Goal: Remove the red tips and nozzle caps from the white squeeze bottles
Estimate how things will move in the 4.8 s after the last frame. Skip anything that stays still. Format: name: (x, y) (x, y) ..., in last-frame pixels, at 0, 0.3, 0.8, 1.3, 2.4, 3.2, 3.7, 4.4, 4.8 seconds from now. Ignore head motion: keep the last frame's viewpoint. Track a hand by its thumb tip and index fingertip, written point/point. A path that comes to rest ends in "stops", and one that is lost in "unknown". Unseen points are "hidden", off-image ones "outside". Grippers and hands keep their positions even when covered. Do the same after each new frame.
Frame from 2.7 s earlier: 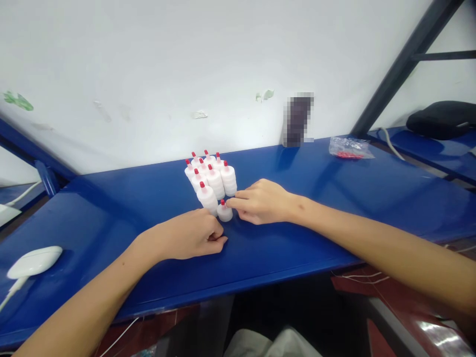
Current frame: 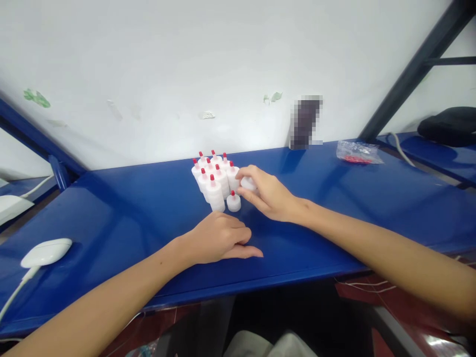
white nozzle cap: (248, 183) (242, 190) (233, 192) (233, 194) hidden (231, 191) stops
white nozzle cap: hidden hidden (250, 194) hidden (260, 198) hidden hidden (257, 189) (253, 195)
small red tip: hidden (250, 178) (235, 191) (231, 186) stops
small red tip: hidden hidden hidden (245, 241) (246, 202) (247, 208) (248, 198) (250, 186) (250, 176)
left hand: (260, 256)/(235, 248) (262, 256)/(237, 247) (258, 247)/(241, 241) (250, 235)/(242, 237) (247, 204)/(245, 210) (250, 210)/(252, 214) (250, 214)/(251, 219) (250, 215)/(254, 215) (257, 228)/(259, 211)
right hand: (240, 191)/(236, 179) (234, 198)/(236, 191) (233, 200)/(229, 184) (233, 197)/(236, 190) (260, 189)/(251, 191) (249, 206)/(237, 207) (243, 213)/(234, 213) (257, 192)/(242, 188) (255, 177)/(241, 176)

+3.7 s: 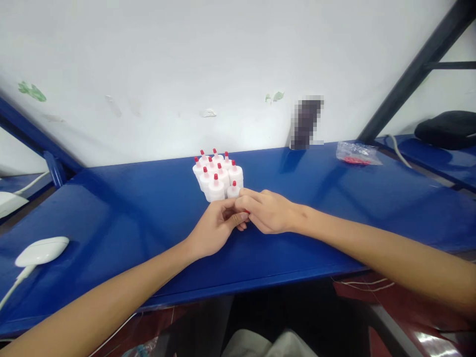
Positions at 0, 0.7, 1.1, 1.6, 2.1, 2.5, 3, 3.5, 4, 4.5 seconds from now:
white nozzle cap: hidden (260, 189) (255, 194) (250, 199) (246, 183) (251, 174) (252, 173) (234, 180) stops
small red tip: (251, 198) (253, 185) (252, 175) (251, 174) (250, 173) (257, 167) (249, 170) (242, 173) (234, 177) (232, 177)
left hand: (252, 213)/(253, 218) (252, 214)/(256, 214) (258, 227)/(261, 210) (252, 225)/(256, 215) (252, 225)/(253, 217) (256, 237)/(241, 247) (198, 191)/(204, 204) (216, 216)/(201, 229) (215, 223)/(197, 235) (257, 238)/(247, 244)
right hand: (245, 212)/(236, 213) (260, 191)/(245, 187) (258, 176)/(244, 175) (253, 196)/(249, 195) (251, 177)/(250, 177) (253, 161)/(257, 169) (253, 160)/(260, 170) (236, 176)/(236, 176) (238, 176)/(236, 178) (235, 179)/(232, 174)

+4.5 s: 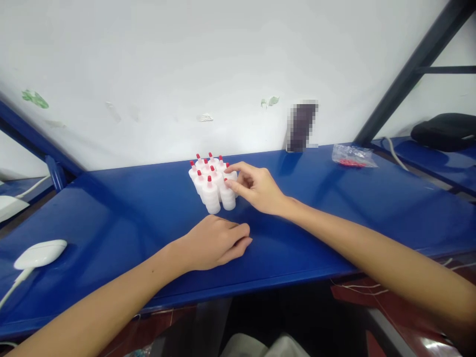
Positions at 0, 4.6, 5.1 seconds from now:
stack of white nozzle caps: (228, 200) (239, 225) (237, 222)
right hand: (228, 183)/(226, 178) (239, 209)/(244, 211) (238, 209)/(244, 211)

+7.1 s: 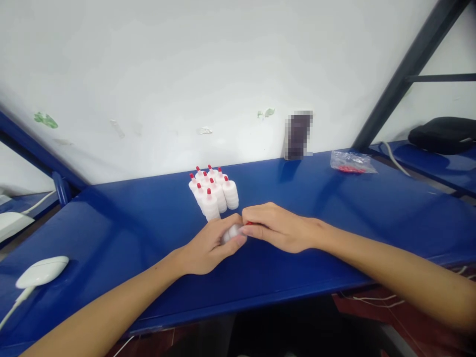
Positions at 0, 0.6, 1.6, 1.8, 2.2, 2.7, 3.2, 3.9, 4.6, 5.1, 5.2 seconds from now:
stack of white nozzle caps: (230, 235) (226, 235) (221, 231) (225, 233) (231, 230) (225, 242) (229, 231) (232, 240) (231, 240) (230, 233) (227, 231)
white nozzle cap: hidden hidden hidden hidden hidden (230, 233) (234, 225) (239, 236) (239, 235) (241, 228) (247, 214)
white nozzle cap: (236, 230) (234, 219) (229, 211) (233, 215) (239, 220) (272, 187) stops
small red tip: hidden hidden hidden hidden hidden (236, 225) (247, 219) (254, 215) (260, 212) stops
small red tip: (249, 224) hidden (258, 213) stops
left hand: (246, 240)/(246, 239) (236, 215)/(251, 218) (229, 204)/(246, 198) (236, 211)/(246, 203) (248, 222)/(251, 216) (233, 222)/(236, 240) (245, 230)/(246, 228) (244, 241)/(248, 229) (245, 243)/(248, 230) (246, 238)/(247, 214) (242, 233)/(244, 213)
right hand: (245, 230)/(261, 235) (252, 214)/(261, 215) (250, 202)/(239, 203) (253, 204)/(244, 208) (251, 204)/(261, 214) (270, 180)/(278, 188) (244, 226)/(256, 229) (259, 204)/(263, 208) (266, 217)/(270, 217) (245, 221)/(257, 226) (250, 202)/(262, 214)

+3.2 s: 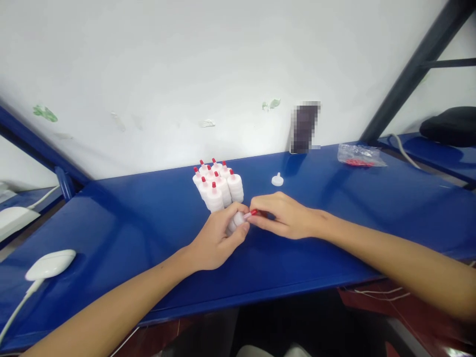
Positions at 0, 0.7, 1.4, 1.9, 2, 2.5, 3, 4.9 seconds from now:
stack of white nozzle caps: (235, 224) (238, 234) (237, 233) (236, 227) (233, 224) (236, 220) (232, 223) outside
white nozzle cap: hidden hidden hidden hidden (238, 221) (241, 216) (240, 218) outside
white nozzle cap: (240, 218) (245, 230) (245, 228) (248, 221) (253, 207) (279, 175) stops
small red tip: hidden hidden hidden hidden (247, 217) (247, 211) (249, 211) (267, 207)
small red tip: (254, 212) (261, 208) (266, 206) (267, 207) stops
left hand: (251, 223)/(252, 222) (251, 234)/(254, 222) (252, 236)/(254, 224) (253, 231)/(253, 208) (249, 226)/(250, 206) (241, 224)/(247, 218) (244, 226)/(245, 224) (371, 344)/(356, 343)
right hand: (250, 220)/(262, 222) (265, 197)/(269, 202) (272, 211)/(276, 210) (252, 214)/(263, 219) (257, 195)/(268, 207) (274, 162)/(289, 176) (246, 221)/(255, 222) (273, 187)/(273, 201)

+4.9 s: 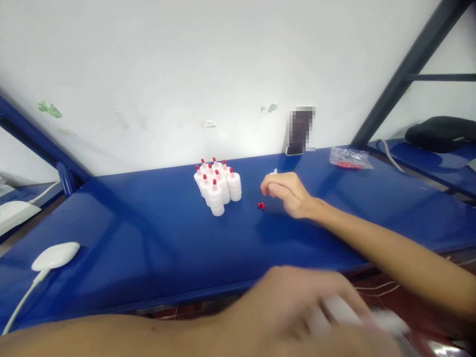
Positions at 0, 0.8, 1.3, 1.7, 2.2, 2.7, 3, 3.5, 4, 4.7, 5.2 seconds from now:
stack of white nozzle caps: (338, 317) (242, 218) (236, 211) (240, 219) (235, 213) (238, 215) (239, 214) (237, 216) (239, 210) (238, 216) (243, 227)
white nozzle cap: hidden (247, 214) (241, 207) (245, 216) (240, 210) (243, 212) (243, 211) (273, 158) (273, 168) stops
white nozzle cap: (383, 323) (276, 163) (274, 171) (274, 171) (274, 171) (274, 171) (274, 171) (274, 171) hidden hidden hidden
small red tip: hidden (256, 208) (250, 200) (255, 200) (262, 200) (262, 200) (262, 200) (262, 200) (262, 200) hidden hidden
small red tip: hidden hidden hidden hidden hidden hidden hidden (245, 208) (246, 202) (255, 201) (260, 200)
left hand: (340, 303)/(331, 309) (262, 222)/(253, 221) (254, 210)/(252, 211) (250, 219)/(257, 210) (252, 210)/(253, 214) (256, 214)/(255, 216) (258, 213)/(255, 207) (242, 207)/(246, 213) (247, 209)/(247, 212) (252, 217)/(253, 221) (264, 227)/(252, 237)
right hand: (268, 185)/(268, 197) (281, 157)/(285, 166) (254, 196)/(259, 200) (258, 183)/(271, 198) (262, 196)/(270, 200) (256, 194)/(266, 204) (248, 209)/(262, 214) (280, 157)/(284, 163) (272, 163)/(277, 172) (250, 195)/(265, 208) (258, 197)/(274, 201)

